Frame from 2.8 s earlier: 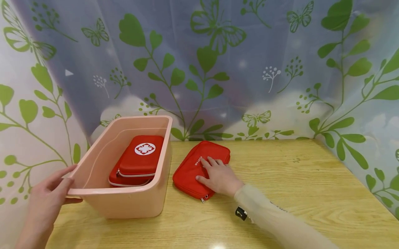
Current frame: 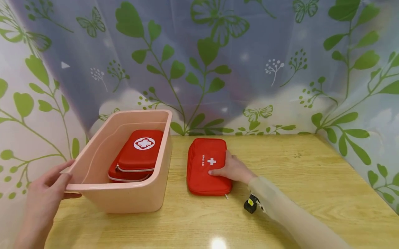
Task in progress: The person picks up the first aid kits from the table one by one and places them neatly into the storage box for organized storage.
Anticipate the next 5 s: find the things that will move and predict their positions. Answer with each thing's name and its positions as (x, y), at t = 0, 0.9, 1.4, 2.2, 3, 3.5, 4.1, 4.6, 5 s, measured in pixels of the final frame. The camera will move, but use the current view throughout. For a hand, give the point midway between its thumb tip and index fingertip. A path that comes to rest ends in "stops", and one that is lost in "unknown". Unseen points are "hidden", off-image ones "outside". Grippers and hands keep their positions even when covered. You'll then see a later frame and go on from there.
red soft first aid pouch with white cross: (208, 165) (209, 165) (211, 167) (215, 163) (216, 155) (213, 149) (212, 141) (207, 133) (204, 131)
right hand: (217, 159) (225, 162) (224, 161) (228, 157) (229, 149) (228, 142) (228, 134) (224, 127) (221, 125)

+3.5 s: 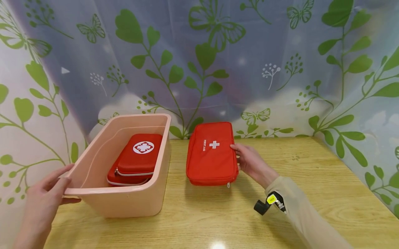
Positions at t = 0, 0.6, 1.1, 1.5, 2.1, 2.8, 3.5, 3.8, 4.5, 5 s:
red soft first aid pouch with white cross: (211, 152) (211, 143) (206, 136) (202, 134) (197, 129) (189, 126) (180, 123) (177, 123) (169, 123) (165, 124)
right hand: (226, 145) (226, 136) (222, 130) (220, 128) (215, 123) (207, 120) (199, 118) (196, 117) (188, 118) (185, 118)

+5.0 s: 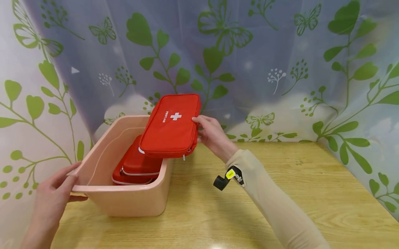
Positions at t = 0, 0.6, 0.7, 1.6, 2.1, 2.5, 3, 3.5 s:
red soft first aid pouch with white cross: (171, 124) (163, 124) (162, 125) (154, 129) (149, 133) (147, 134) (142, 133) (138, 134)
right hand: (191, 119) (183, 120) (182, 120) (174, 123) (169, 126) (166, 128) (160, 127) (157, 128)

